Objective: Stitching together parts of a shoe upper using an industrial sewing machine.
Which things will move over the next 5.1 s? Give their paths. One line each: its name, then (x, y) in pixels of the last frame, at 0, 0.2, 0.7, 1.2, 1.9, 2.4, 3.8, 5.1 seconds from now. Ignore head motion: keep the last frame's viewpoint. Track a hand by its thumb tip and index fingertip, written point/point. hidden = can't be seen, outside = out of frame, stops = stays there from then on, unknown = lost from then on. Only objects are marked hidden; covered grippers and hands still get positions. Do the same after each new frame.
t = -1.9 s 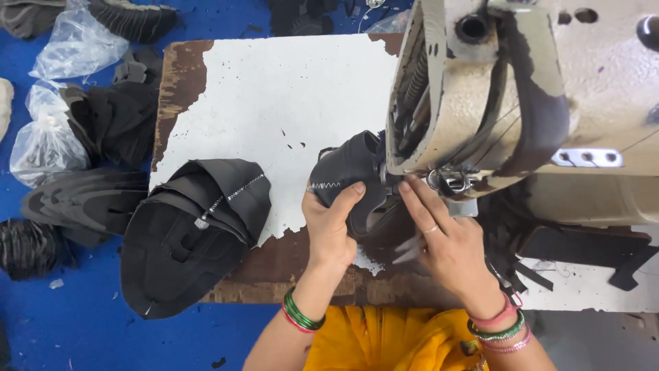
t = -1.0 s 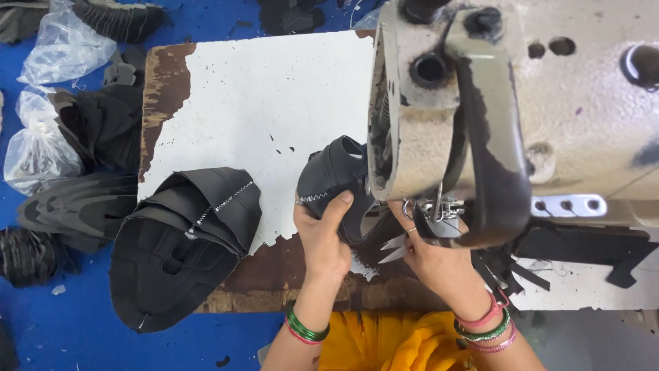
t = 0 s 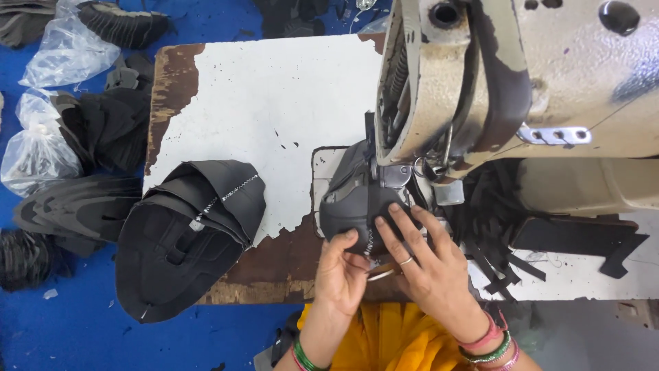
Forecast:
black shoe upper: (358, 204) (355, 200) (354, 198) (354, 199) (351, 197) (349, 191) (337, 160) (335, 130)
black shoe upper: (182, 242) (182, 242) (182, 242) (182, 242) (182, 242) (182, 242) (182, 242) outside
metal thread snips: (382, 272) (381, 275) (380, 269) (381, 268) (379, 270) (381, 260) (388, 216) (350, 340)
left hand: (352, 231)/(349, 214) (349, 222)/(348, 208) (346, 218)/(345, 212) (352, 224)/(350, 212) (348, 221)/(347, 212) (350, 213)/(346, 201) (354, 185)/(338, 176) (132, 298)/(94, 248)
right hand: (403, 255)/(380, 217) (400, 257)/(378, 210) (398, 256)/(376, 208) (400, 256)/(378, 207) (398, 258)/(377, 209) (398, 249)/(379, 198) (412, 215)/(398, 186) (358, 338)/(334, 322)

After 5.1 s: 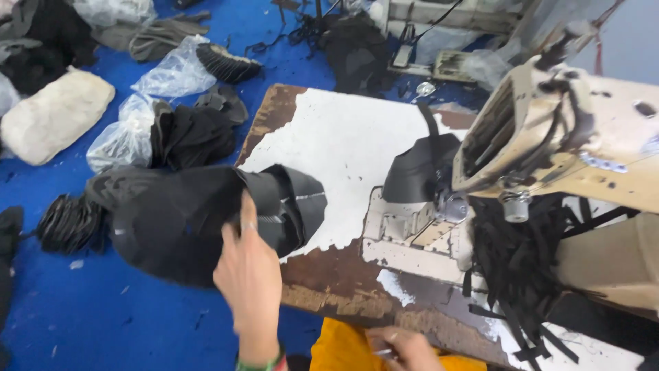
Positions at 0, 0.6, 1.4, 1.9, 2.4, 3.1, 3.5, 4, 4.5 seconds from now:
black shoe upper: (418, 171) (418, 171) (418, 171) (418, 171) (418, 174) (465, 66) (460, 56) hidden hidden
black shoe upper: (201, 222) (456, 315) (446, 225) (441, 226) (468, 213) stops
metal thread snips: (385, 352) hidden hidden hidden hidden hidden (503, 214) (556, 234) hidden
left hand: (260, 238)/(253, 194) (446, 301)/(442, 290) (425, 203)/(428, 205) (427, 191)/(432, 189) (470, 151)/(461, 135) (472, 72)/(469, 50) (428, 135)/(428, 121) (443, 214)/(448, 211) (499, 268)/(499, 252)
right hand: (393, 352)/(373, 333) (481, 320)/(487, 320) (460, 219)/(465, 212) (470, 231)/(469, 219) (536, 210)/(535, 191) (506, 195)/(504, 179) (512, 224)/(514, 214) (551, 232)/(550, 222) (471, 296)/(476, 285)

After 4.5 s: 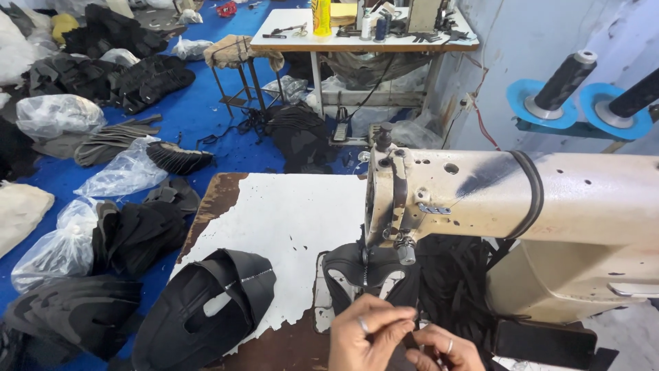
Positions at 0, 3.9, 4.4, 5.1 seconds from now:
black fabric strip: (417, 319) (373, 338) (374, 341) (365, 264)
left hand: (412, 326)/(410, 310) (371, 313)/(363, 310) (373, 313)/(368, 308) (378, 287)/(369, 285)

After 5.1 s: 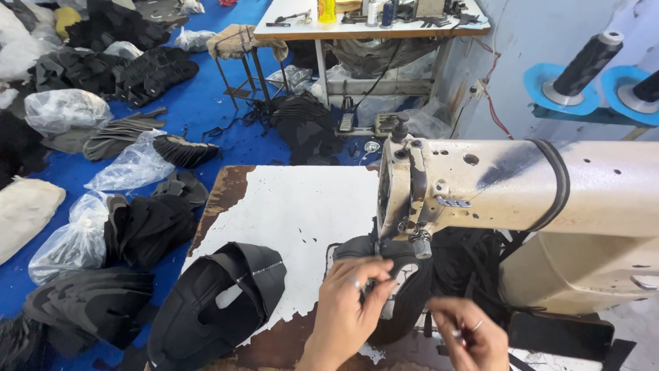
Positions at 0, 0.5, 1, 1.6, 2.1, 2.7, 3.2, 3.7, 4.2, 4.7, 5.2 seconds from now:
black shoe upper: (383, 268) (378, 269) (384, 282) (378, 280) (375, 278) (377, 271) (372, 266) (373, 266) (376, 266) (378, 263) (375, 261)
metal thread snips: hidden (396, 307) (411, 327) (399, 336) (390, 330) (378, 324) (380, 320) (390, 321) (409, 317) (404, 315) (403, 306)
black fabric strip: (377, 258) hidden hidden (382, 308) (382, 311) (377, 315) (381, 306) (383, 296) (385, 292) (387, 294) (383, 289)
left hand: (392, 281)/(381, 279) (384, 295)/(379, 289) (362, 289)/(359, 284) (382, 278)/(373, 276) (373, 274)/(360, 249) (376, 276)/(368, 248) (378, 271)/(367, 243) (377, 273)/(367, 245) (376, 286)/(385, 275) (378, 289)/(386, 281) (375, 278)/(381, 269)
right hand: (439, 320)/(435, 307) (406, 309)/(401, 271) (411, 298)/(402, 277) (408, 306)/(396, 283) (410, 320)/(387, 277) (397, 312)/(386, 274) (403, 313)/(387, 271) (405, 306)/(390, 271) (402, 284)/(396, 271) (410, 289)/(395, 265) (412, 298)/(397, 266)

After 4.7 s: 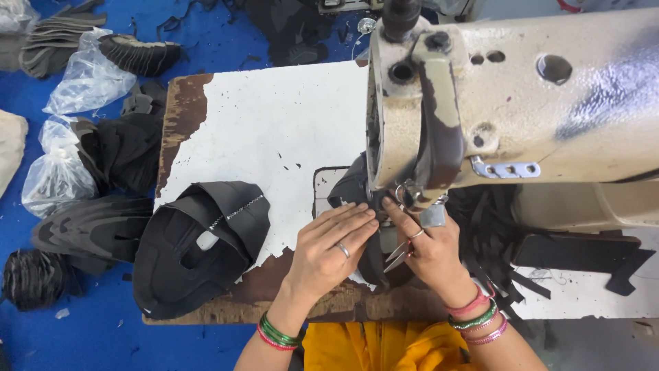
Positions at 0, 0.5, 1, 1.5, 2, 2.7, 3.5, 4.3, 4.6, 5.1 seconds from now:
black shoe upper: (362, 201) (360, 195) (363, 219) (335, 191) (336, 191) (359, 217) (350, 214) (356, 218) (357, 215) (351, 203)
metal thread snips: (397, 256) (398, 239) (411, 239) (383, 252) (387, 246) (381, 257) (374, 270) (383, 282) (383, 279) (382, 260)
black fabric strip: (377, 235) (373, 225) (382, 213) hidden hidden hidden (361, 180) (367, 188) (368, 186) (365, 175)
left hand: (365, 231)/(374, 223) (361, 215)/(368, 207) (363, 168)/(363, 160) (351, 196)/(335, 176) (352, 197)/(327, 180) (328, 210)/(336, 195) (347, 228)/(339, 205) (356, 237)/(347, 216) (359, 235)/(347, 212) (355, 221)/(348, 202)
right hand: (405, 222)/(386, 200) (408, 227)/(389, 195) (411, 213)/(401, 193) (409, 240)/(376, 199) (411, 241)/(382, 197) (420, 211)/(416, 220) (395, 252)/(369, 225) (407, 264)/(376, 228) (405, 264)/(378, 226) (406, 251)/(380, 209)

